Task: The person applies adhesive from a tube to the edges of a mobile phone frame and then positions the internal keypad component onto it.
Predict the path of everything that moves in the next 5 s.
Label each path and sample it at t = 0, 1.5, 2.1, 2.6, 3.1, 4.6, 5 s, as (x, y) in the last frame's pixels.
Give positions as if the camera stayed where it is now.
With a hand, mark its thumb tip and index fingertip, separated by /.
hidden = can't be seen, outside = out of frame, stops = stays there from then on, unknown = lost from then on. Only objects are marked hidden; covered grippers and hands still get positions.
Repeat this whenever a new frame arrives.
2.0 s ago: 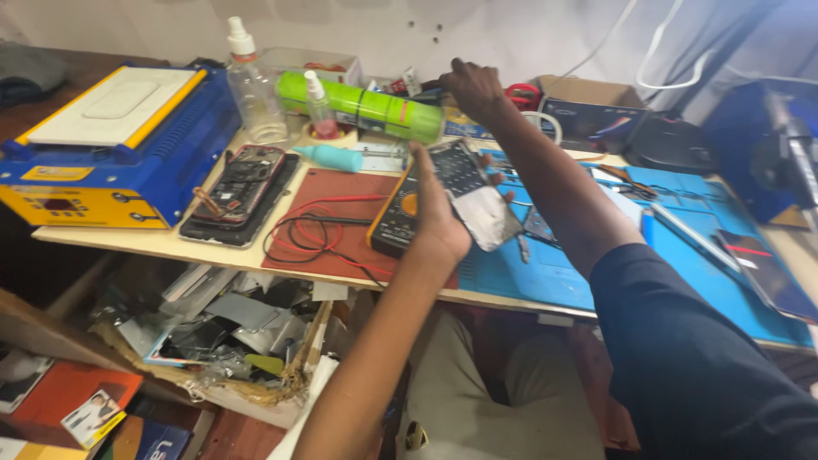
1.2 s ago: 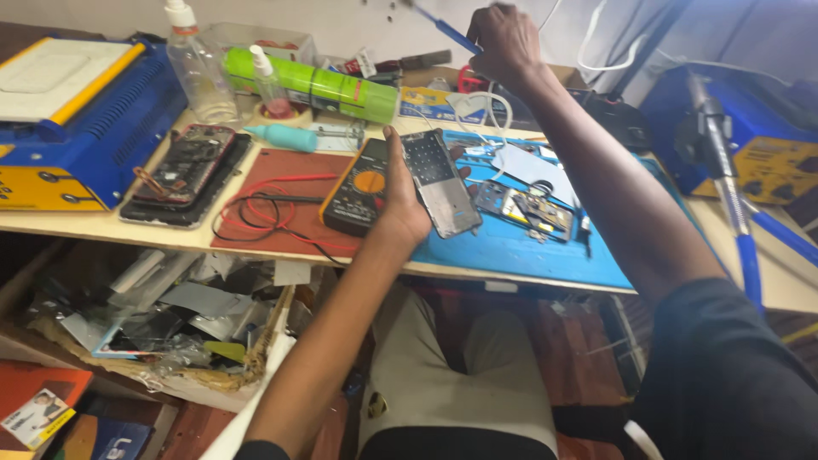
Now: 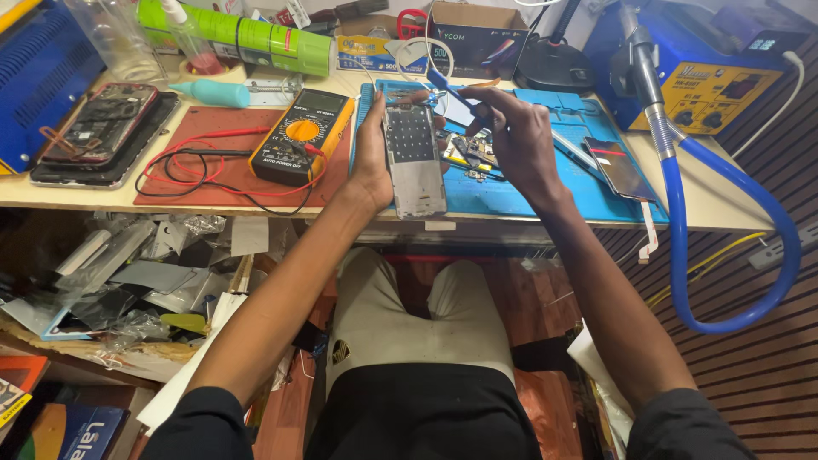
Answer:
silver and black phone frame: (414, 161) (410, 153) (412, 142) (392, 145) (413, 127) (436, 122) (434, 121)
blue cleaning brush: (463, 100) (468, 100) (466, 105) (458, 108) (461, 103) (434, 123) (434, 122)
left hand: (376, 92)/(425, 95) (372, 82)/(424, 102) (363, 74)/(419, 89) (350, 75)/(401, 94) (360, 79)/(409, 59) (360, 59)/(459, 78) (363, 61)/(450, 76)
right hand: (484, 108)/(463, 91) (486, 111)/(460, 88) (474, 114)/(464, 95) (468, 117)/(461, 101) (457, 124)/(458, 99) (466, 136)/(441, 121) (467, 136)/(443, 120)

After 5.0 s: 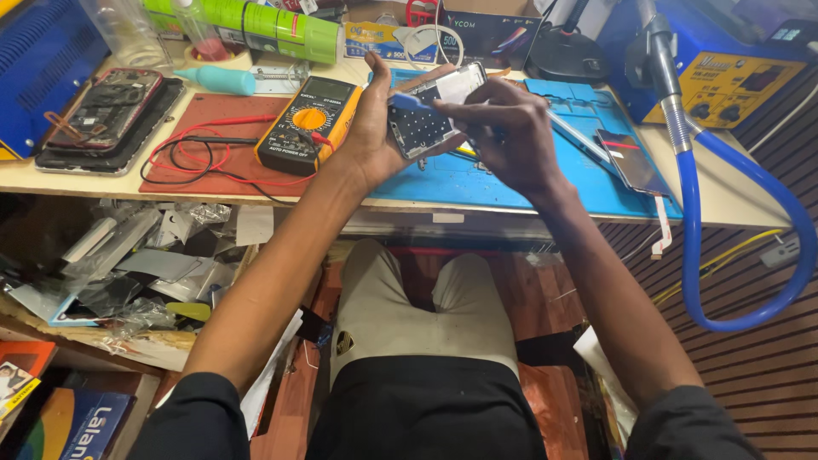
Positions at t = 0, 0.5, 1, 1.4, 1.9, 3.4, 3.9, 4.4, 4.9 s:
silver and black phone frame: (437, 111) (434, 112) (429, 110) (437, 122) (429, 139) (428, 136) (429, 142) (413, 130) (415, 131)
blue cleaning brush: (437, 111) (452, 103) (506, 75) (485, 77) (458, 95) (460, 97) (459, 96) (479, 95) (469, 91)
left hand: (366, 49)/(454, 65) (370, 54)/(450, 67) (387, 61)/(439, 65) (409, 91)/(456, 66) (413, 81)/(452, 77) (402, 86)/(445, 93) (403, 86)/(446, 88) (380, 79)/(420, 66) (386, 77)/(425, 66)
right hand: (470, 126)/(446, 110) (476, 117)/(455, 100) (512, 82)/(504, 64) (492, 95)/(488, 67) (465, 112)/(454, 84) (465, 108)/(454, 81) (472, 108)/(458, 83) (489, 107)/(477, 85) (475, 105)/(468, 78)

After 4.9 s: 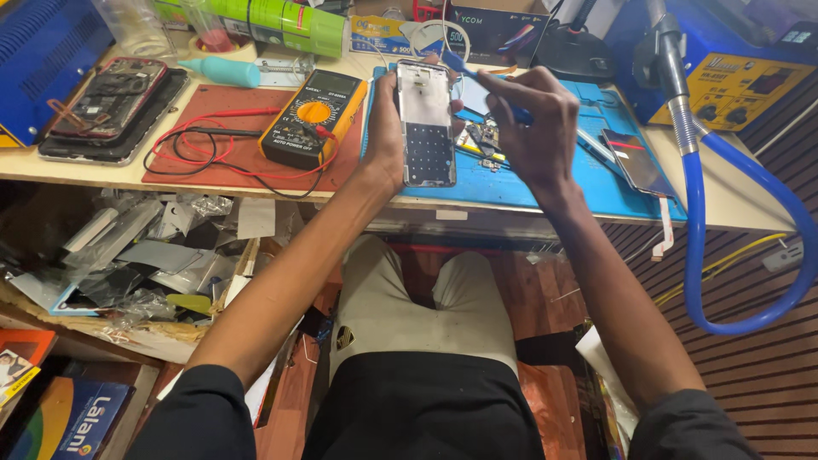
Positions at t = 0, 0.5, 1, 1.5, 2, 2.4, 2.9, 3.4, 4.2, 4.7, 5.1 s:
silver and black phone frame: (426, 124) (418, 102) (458, 107) (459, 119) (443, 105) (432, 97) (432, 99) (453, 112) (441, 124) (434, 124) (415, 103)
blue cleaning brush: (483, 84) (475, 89) (516, 74) (500, 87) (473, 85) (468, 89) (520, 81) (492, 70) (436, 82) (454, 88) (421, 99)
left hand: (398, 68)/(438, 57) (352, 59)/(396, 33) (407, 50)/(485, 81) (425, 70)/(482, 66) (373, 44)/(471, 58) (371, 40)/(456, 51) (392, 65)/(447, 57) (415, 98)/(478, 63) (402, 79)/(433, 51) (401, 75)/(425, 49) (375, 59)/(399, 29)
right hand: (489, 99)/(483, 70) (472, 108)/(462, 99) (513, 98)/(505, 78) (499, 109)/(495, 73) (489, 104)/(467, 73) (485, 108)/(463, 78) (522, 96)/(516, 67) (498, 91)/(494, 66) (453, 118)/(448, 84) (456, 115)/(456, 82) (441, 136)/(435, 102)

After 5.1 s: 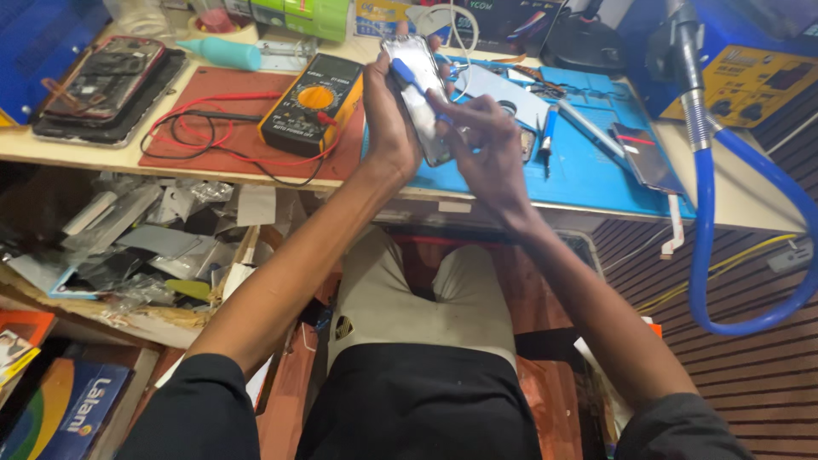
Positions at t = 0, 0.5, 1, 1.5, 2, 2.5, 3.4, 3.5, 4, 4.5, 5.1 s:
silver and black phone frame: (421, 100) (390, 77) (358, 56) (432, 117) (439, 127) (419, 113) (414, 112) (408, 107) (411, 107) (394, 97) (386, 86)
blue cleaning brush: (427, 96) (430, 116) (446, 108) (480, 80) (467, 101) (468, 113) (477, 190) (517, 141) (567, 118) (568, 112) (575, 141)
left hand: (381, 54)/(406, 24) (346, 34)/outside (297, 21)/(335, 11) (392, 67)/(425, 42) (401, 82)/(427, 56) (380, 68)/(408, 40) (370, 66)/(402, 50) (367, 60)/(396, 47) (377, 53)/(417, 63) (356, 40)/(388, 38) (347, 27)/(382, 28)
right hand: (446, 133)/(441, 99) (439, 145)/(430, 113) (456, 129)/(444, 100) (492, 103)/(484, 65) (482, 122)/(463, 93) (498, 143)/(482, 118) (502, 199)/(477, 182) (530, 162)/(510, 141) (588, 120)/(576, 95) (539, 109)/(538, 89) (479, 154)/(438, 124)

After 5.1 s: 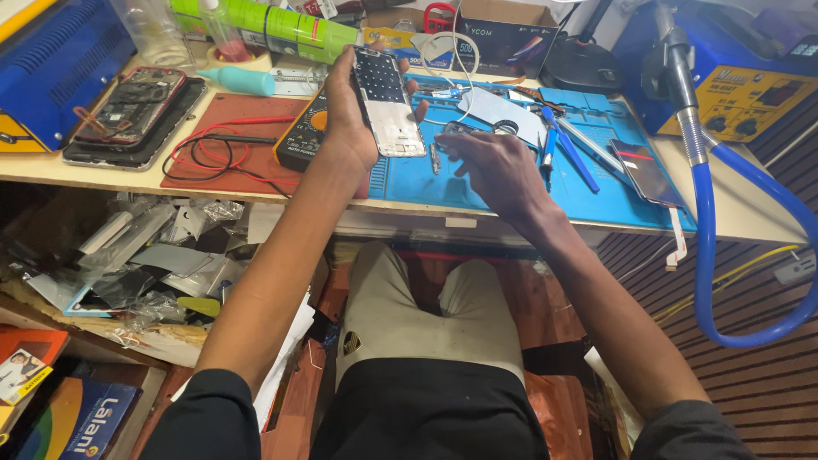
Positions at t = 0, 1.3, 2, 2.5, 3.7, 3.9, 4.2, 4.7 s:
silver and black phone frame: (386, 102) (414, 137) (400, 98) (464, 153) (437, 132) (416, 133) (408, 166) (415, 152)
white and blue adhesive tube: hidden hidden hidden hidden (478, 12) (458, 35) (443, 110) (456, 105)
left hand: (348, 48)/(381, 48) (393, 76)/(418, 91) (375, 35)/(401, 53) (479, 103)/(486, 128) (439, 76)/(429, 60) (422, 71)/(412, 48) (414, 104)/(421, 83) (437, 100)/(442, 70)
right hand: (478, 165)/(437, 138) (474, 169)/(462, 155) (473, 142)/(450, 129) (491, 90)/(479, 68) outside (510, 27)/(513, 37) (477, 117)/(485, 124) (473, 124)/(471, 120)

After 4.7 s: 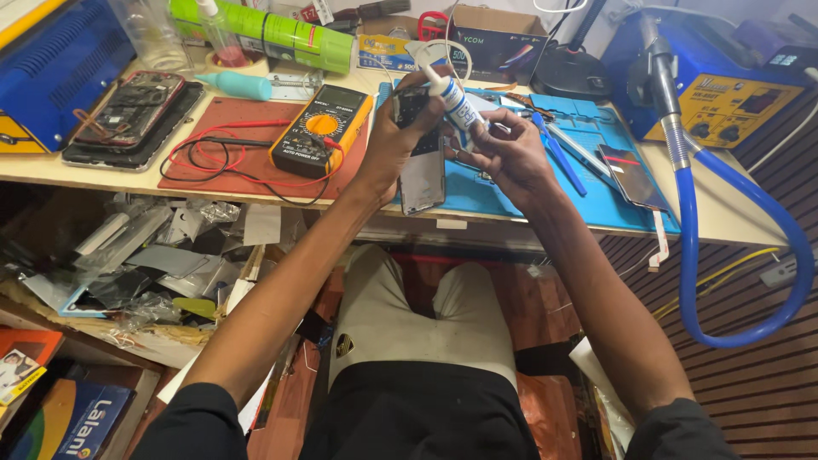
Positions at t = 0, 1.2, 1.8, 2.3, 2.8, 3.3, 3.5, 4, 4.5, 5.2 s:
silver and black phone frame: (419, 153) (422, 155) (427, 160) (430, 157) (432, 158) (428, 160) (426, 162) (405, 165) (410, 167) (455, 161)
white and blue adhesive tube: (460, 109) (449, 110) (454, 112) (453, 107) (454, 107) (459, 108) (456, 113) (442, 114) (448, 118) (482, 107)
left hand: (442, 103)/(447, 74) (452, 116)/(436, 87) (459, 123)/(441, 96) (464, 121)/(447, 101) (463, 121)/(440, 94) (384, 77)/(446, 101) (381, 81)/(444, 103) (356, 89)/(425, 102) (360, 89)/(429, 106) (446, 73)/(482, 108)
right hand: (476, 127)/(474, 124) (463, 140)/(458, 122) (466, 143)/(465, 118) (466, 139)/(465, 116) (466, 140)/(462, 122) (471, 136)/(465, 121) (469, 138)/(463, 125) (456, 142)/(448, 130) (463, 140)/(453, 126) (495, 133)/(487, 120)

